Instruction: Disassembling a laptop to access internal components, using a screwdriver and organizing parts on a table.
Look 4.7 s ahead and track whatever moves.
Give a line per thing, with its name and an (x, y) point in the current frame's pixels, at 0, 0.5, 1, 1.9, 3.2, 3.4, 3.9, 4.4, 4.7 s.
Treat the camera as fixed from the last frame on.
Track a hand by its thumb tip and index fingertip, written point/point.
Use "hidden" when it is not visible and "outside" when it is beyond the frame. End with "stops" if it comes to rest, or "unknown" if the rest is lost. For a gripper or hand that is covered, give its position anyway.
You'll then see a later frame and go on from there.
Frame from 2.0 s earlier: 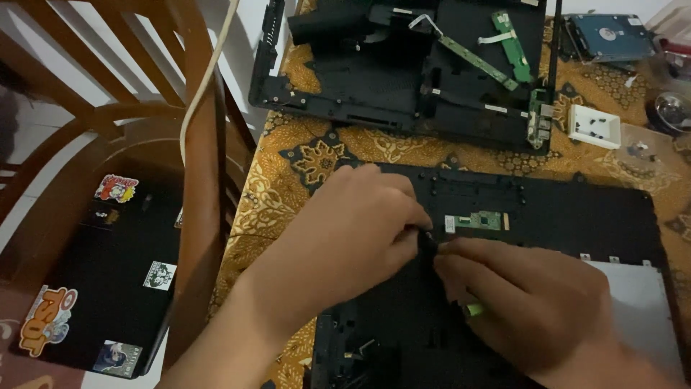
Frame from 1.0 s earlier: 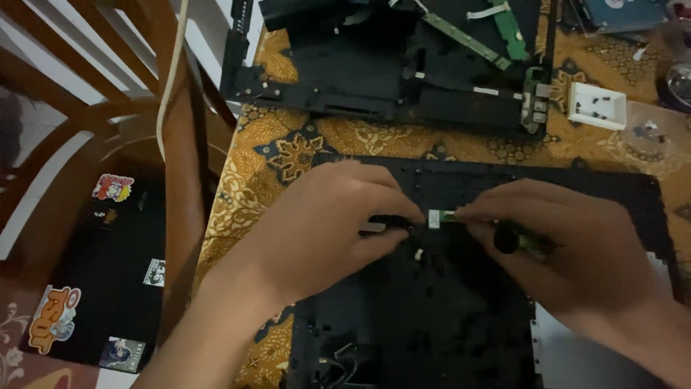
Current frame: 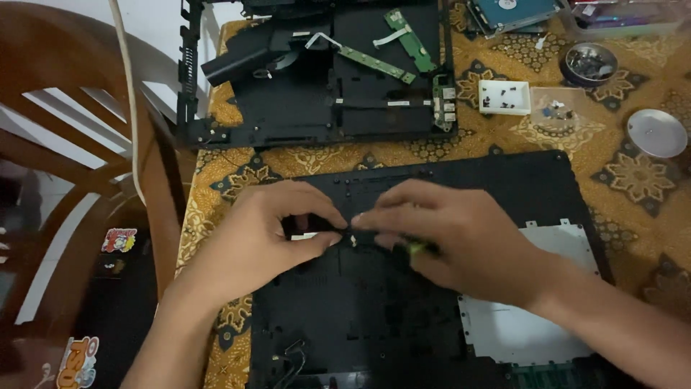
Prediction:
green precision screwdriver: (417, 249) (402, 256) (400, 254) (398, 251) (414, 233) (393, 248) (389, 226) (372, 229) (369, 227)
small black wired component with white connector: (351, 230) (347, 235) (343, 240) (340, 236) (346, 235) (346, 235) (348, 234) (330, 237) (336, 237)
left hand: (336, 235)/(349, 228) (333, 237)/(347, 226) (326, 235)/(346, 229) (321, 232)/(334, 231) (290, 233)/(292, 269) (290, 232)/(295, 264) (290, 235)/(287, 266) (302, 244)/(303, 261) (304, 241)/(325, 247)
right hand: (407, 238)/(360, 223) (398, 248)/(352, 235) (395, 248)/(354, 238) (389, 245)/(349, 235) (383, 246)/(361, 222) (366, 260)/(349, 231) (357, 243)/(354, 233) (352, 240)/(348, 246) (339, 238)/(348, 262)

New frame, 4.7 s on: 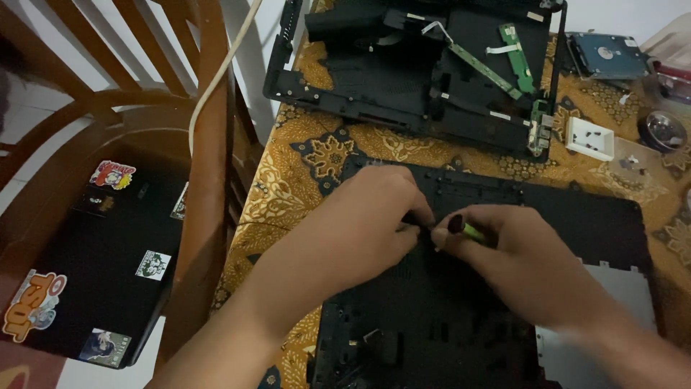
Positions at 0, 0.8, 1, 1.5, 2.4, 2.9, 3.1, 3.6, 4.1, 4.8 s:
green precision screwdriver: (473, 230) (546, 225) hidden hidden hidden hidden hidden (674, 372) outside outside
small black wired component with white connector: (431, 231) (498, 265) (526, 279) (568, 325) (653, 321) (672, 334) (689, 344) (589, 344) (601, 334) hidden
left hand: (413, 228)/(426, 239) (446, 236)/(458, 226) (555, 283)/(572, 244) (601, 305)/(628, 275) (637, 321)/(635, 271) (650, 336)/(648, 288) (657, 338)/(660, 303) (638, 320)/(672, 289) (631, 313)/(661, 298) (622, 315)/(672, 278)
right hand: (437, 233)/(437, 260) (489, 231)/(475, 230) (537, 282)/(529, 274) (560, 348)/(526, 319) unknown

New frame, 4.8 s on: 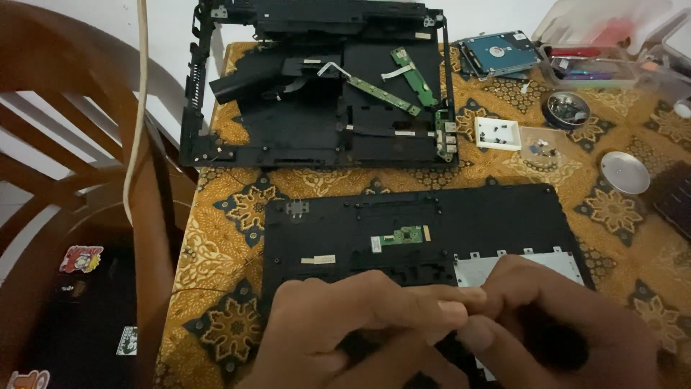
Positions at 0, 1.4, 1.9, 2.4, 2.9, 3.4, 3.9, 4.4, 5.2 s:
green precision screwdriver: (561, 344) (538, 300) (425, 271) (400, 252) (392, 248) (395, 245) (388, 234) (404, 244) (399, 296)
small black wired component with white connector: hidden (433, 279) (358, 270) (353, 259) (343, 257) (348, 255) (346, 256) (354, 254) (353, 258)
left hand: (433, 329)/(448, 292) (416, 273)/(435, 267) (354, 266)/(352, 226) (337, 259)/(344, 220) (314, 255)/(339, 255) (326, 269)/(349, 253) (319, 266)/(334, 283) (323, 265)/(330, 284) (326, 259)/(321, 288)
right hand: (463, 312)/(463, 327) (458, 285)/(453, 266) (379, 284)/(356, 268) (372, 264)/(359, 256) (390, 254)/(357, 251) (391, 252)/(358, 249) (373, 256)/(355, 260) (380, 257)/(359, 252) (395, 267)/(363, 256)

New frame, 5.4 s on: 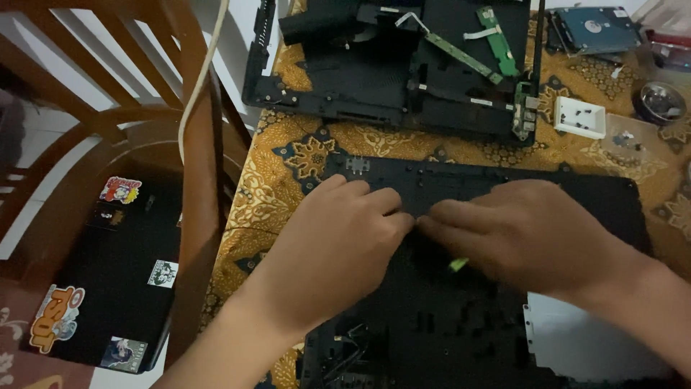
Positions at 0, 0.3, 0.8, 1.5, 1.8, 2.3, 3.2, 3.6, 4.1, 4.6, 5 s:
green precision screwdriver: (460, 264) (471, 235) (468, 227) (471, 226) (474, 222) (446, 187) (425, 206) (437, 196) (432, 199) (443, 201) (462, 226)
left hand: (392, 223)/(393, 245) (406, 240)/(385, 260) (415, 229)/(417, 231) (394, 227)/(413, 217) (403, 216)/(415, 213) (408, 212)/(417, 233) (401, 218)/(382, 255) (404, 214)/(403, 239) (399, 213)/(400, 241) (400, 213)/(405, 230) (400, 219)/(408, 225)
right hand: (458, 240)/(421, 222) (464, 230)/(423, 216) (457, 230)/(421, 218) (465, 229)/(423, 216) (455, 234)/(421, 220) (419, 221)/(426, 236) (411, 219)/(455, 240) (415, 223)/(438, 244) (414, 220)/(457, 234) (415, 220)/(467, 234) (445, 236)/(417, 223)

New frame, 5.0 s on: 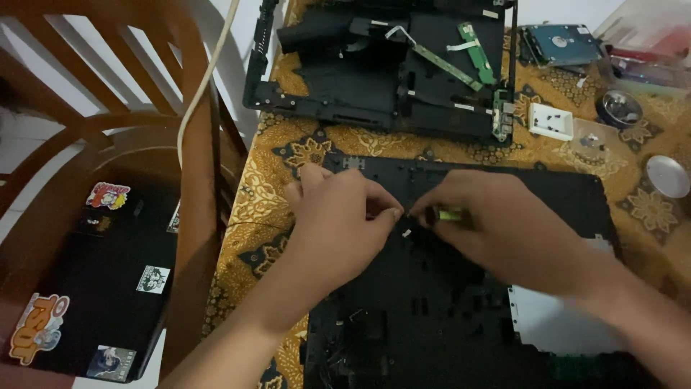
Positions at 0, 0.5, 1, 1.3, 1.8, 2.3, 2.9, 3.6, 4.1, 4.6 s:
green precision screwdriver: (449, 215) (527, 208) (509, 198) (482, 206) (509, 259) (489, 222) (492, 232) (482, 220) (586, 233) (601, 246)
left hand: (394, 209)/(400, 215) (390, 207)/(403, 211) (371, 225)/(385, 211) (385, 214)/(383, 211) (380, 201)/(384, 208) (374, 208)/(384, 212) (377, 207)/(384, 211) (373, 213)/(384, 213) (403, 221)/(418, 211) (404, 226)/(423, 213)
right hand: (434, 224)/(409, 214) (514, 193)/(474, 188) (473, 220)/(463, 192) (443, 224)/(443, 206) (463, 260)/(458, 265) (446, 232)/(444, 218) (452, 242)/(447, 225) (446, 231)/(435, 209) (538, 226)/(546, 225) (550, 244)/(542, 225)

